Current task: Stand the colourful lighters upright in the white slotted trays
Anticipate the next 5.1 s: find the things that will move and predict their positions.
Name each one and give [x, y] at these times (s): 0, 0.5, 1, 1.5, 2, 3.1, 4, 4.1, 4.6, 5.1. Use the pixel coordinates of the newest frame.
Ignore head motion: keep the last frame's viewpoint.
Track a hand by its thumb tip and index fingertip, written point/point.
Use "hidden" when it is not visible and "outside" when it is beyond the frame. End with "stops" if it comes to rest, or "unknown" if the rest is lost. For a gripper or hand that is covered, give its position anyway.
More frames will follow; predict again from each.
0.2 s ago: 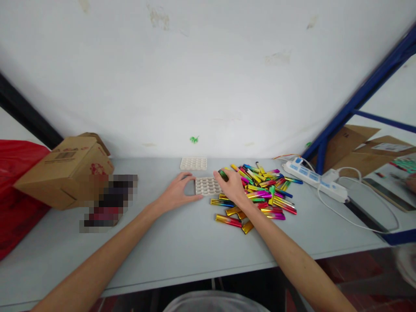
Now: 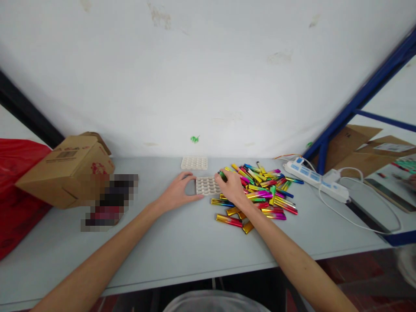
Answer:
green and gold lighter: [223, 176] [215, 174] [205, 177] [200, 176] stops
blue and gold lighter: [222, 202] [222, 202] [222, 202] [222, 202] [220, 204] hidden [218, 180] [218, 180] [215, 176] [208, 177]
right hand: [214, 175]/[220, 182] [209, 173]/[214, 181] [200, 176]/[204, 180] [210, 177]/[211, 175] [218, 208]/[216, 204] unknown

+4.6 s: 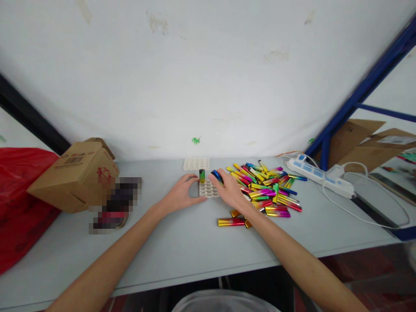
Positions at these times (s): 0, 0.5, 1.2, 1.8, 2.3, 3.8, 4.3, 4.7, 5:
blue and gold lighter: [217, 176] [210, 177] [202, 178] stops
red and gold lighter: [231, 222] [231, 222] [231, 222] [225, 203] [219, 169] [219, 180] [216, 178] [210, 182] [206, 182]
right hand: [209, 175]/[213, 183] [205, 177]/[211, 185] [205, 186]/[208, 185] [222, 207]/[215, 203] [212, 162]/[216, 175] [216, 170]/[219, 187] [214, 166]/[210, 184] [205, 178]/[208, 181] [205, 178]/[207, 181]

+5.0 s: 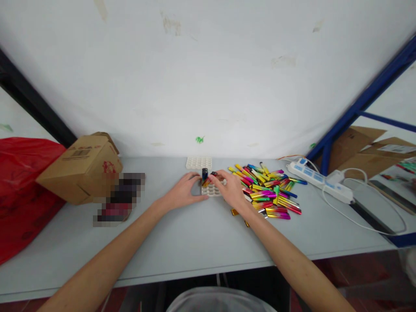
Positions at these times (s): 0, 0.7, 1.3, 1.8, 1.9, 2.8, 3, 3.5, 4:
silver and gold lighter: hidden [240, 210] [240, 200] [225, 170] [222, 172] [228, 174] [227, 176] [227, 178] [226, 181]
right hand: [208, 176]/[209, 180] [220, 184]/[221, 188] [232, 202]/[228, 198] [225, 164]/[232, 169] [223, 170]/[223, 170] [220, 171]/[228, 186] [219, 174]/[229, 189] [218, 177]/[228, 189] [216, 180]/[227, 190]

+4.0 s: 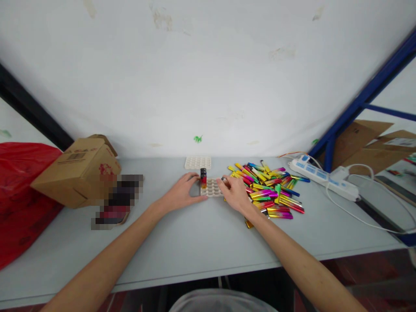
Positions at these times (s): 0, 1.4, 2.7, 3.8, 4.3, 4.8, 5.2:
silver and gold lighter: [226, 181] [212, 184] [204, 184] stops
green and gold lighter: hidden hidden [225, 187] [225, 177] stops
right hand: [215, 180]/[226, 190] [205, 182]/[212, 190] [229, 189]/[219, 187] [219, 161]/[227, 181] [222, 168]/[227, 183] [223, 171]/[228, 187] [221, 165]/[222, 185]

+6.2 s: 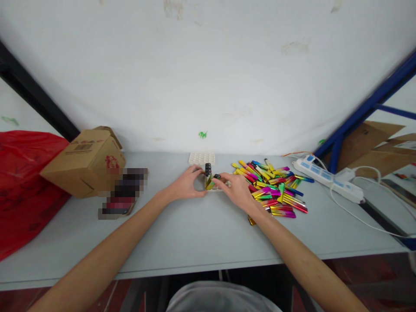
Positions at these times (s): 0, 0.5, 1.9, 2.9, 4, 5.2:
green and gold lighter: [213, 181] [210, 182] [207, 187] stops
red and gold lighter: hidden hidden [236, 175] [235, 176] [233, 177] [219, 176]
right hand: [210, 179]/[215, 185] [203, 184]/[210, 183] [229, 171]/[233, 169] [224, 173]/[234, 186] [222, 175]/[231, 185] [215, 175]/[219, 181]

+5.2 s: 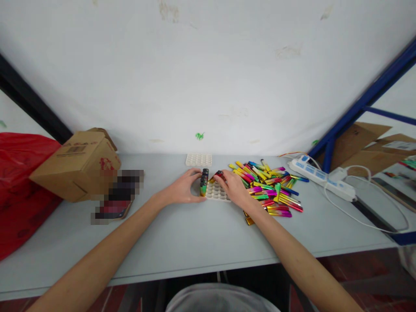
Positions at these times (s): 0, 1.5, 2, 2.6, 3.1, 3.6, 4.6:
green and gold lighter: hidden [238, 176] [237, 174] [227, 174] [230, 180] [229, 180] [223, 176]
right hand: [212, 176]/[216, 182] [238, 180]/[237, 180] [229, 171]/[232, 172] [218, 173]/[224, 184] [220, 177]/[230, 188] [218, 177]/[229, 188] [218, 176]/[220, 183]

